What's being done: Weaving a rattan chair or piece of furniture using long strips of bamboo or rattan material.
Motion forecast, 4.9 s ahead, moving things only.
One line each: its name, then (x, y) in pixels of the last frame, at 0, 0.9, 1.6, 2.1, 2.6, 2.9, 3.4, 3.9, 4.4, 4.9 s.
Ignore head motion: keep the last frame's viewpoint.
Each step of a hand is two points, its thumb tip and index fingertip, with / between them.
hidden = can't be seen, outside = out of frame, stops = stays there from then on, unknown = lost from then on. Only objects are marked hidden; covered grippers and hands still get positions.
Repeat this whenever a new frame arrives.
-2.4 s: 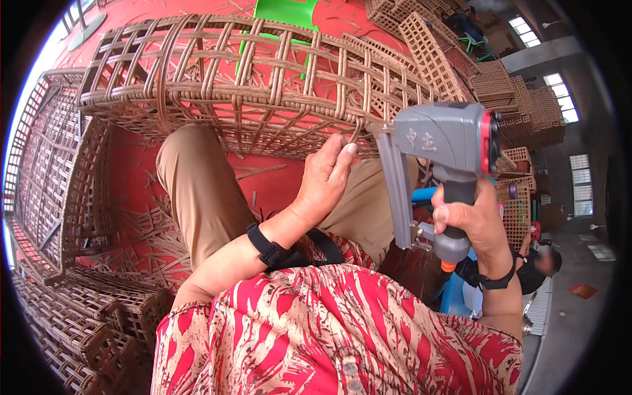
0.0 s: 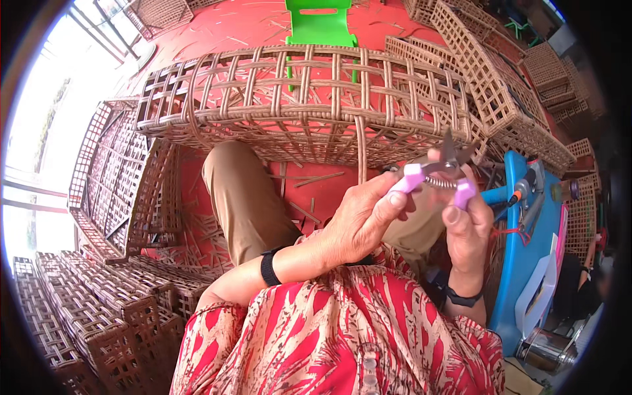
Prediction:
purple-handled snips: (442, 172) (410, 142) (400, 134) (401, 132) (400, 131) (463, 118) (502, 175) (522, 214) (531, 241) (531, 241)
woven rattan furniture frame: (306, 104) (306, 104) (306, 104) (306, 104) (306, 104) (306, 104) (294, 107) (297, 125) (305, 180) (293, 160)
short rattan strip: (361, 163) (366, 192) (351, 193) (352, 192) (345, 195) (376, 193) hidden hidden hidden hidden
left hand: (408, 199)/(411, 184) (377, 165)/(379, 183) (369, 149)/(381, 168) (369, 154)/(382, 171) (368, 161)/(376, 180) (363, 210)/(355, 201) (364, 132)/(365, 110) (360, 167)/(361, 145) (252, 89)/(242, 74) (243, 140)/(226, 150)
right hand: (448, 213)/(446, 165) (421, 162)/(433, 115) (416, 156)/(419, 106) (419, 147)/(414, 103) (418, 146)/(410, 100) (451, 142)/(476, 91) (536, 217)/(535, 233) (532, 153)/(535, 145) (455, 133)/(436, 141) (454, 204)/(446, 207)

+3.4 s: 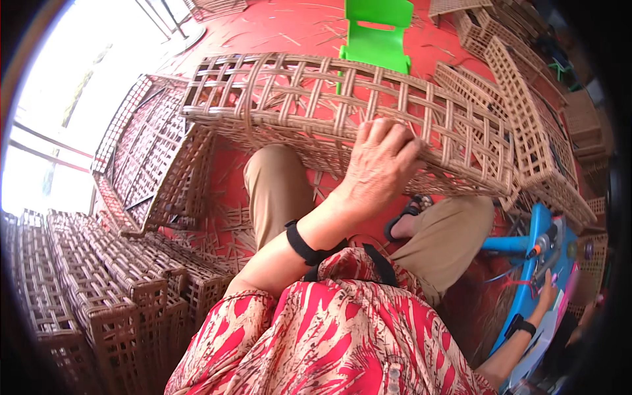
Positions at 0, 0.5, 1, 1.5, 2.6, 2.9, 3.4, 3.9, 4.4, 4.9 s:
purple-handled snips: (529, 228) (537, 267) (540, 293) (540, 293) (540, 293) (540, 293) hidden hidden hidden hidden
woven rattan furniture frame: (346, 120) (345, 139) (345, 193) (341, 171) (379, 102) (376, 115) (375, 128) stops
long rattan strip: (249, 97) (249, 97) (249, 97) (249, 97) hidden hidden hidden (351, 70) (360, 81) (363, 73)
left hand: (417, 166)/(423, 146) (406, 199)/(413, 179) (323, 103)/(311, 83) (302, 150)/(280, 155) (376, 176)/(368, 169) (373, 179)/(367, 173) (348, 80)/(341, 79) (347, 79)/(339, 79) (354, 74)/(353, 77) (363, 76)/(359, 78)
right hand: (549, 270)/(545, 285) (559, 209)/(563, 201) (498, 182)/(478, 186) (484, 250)/(475, 251) (464, 176)/(462, 178) (460, 180)/(459, 179) (388, 78)/(388, 82) (358, 72)/(362, 75) (361, 64)/(362, 68) (360, 61)/(365, 66)

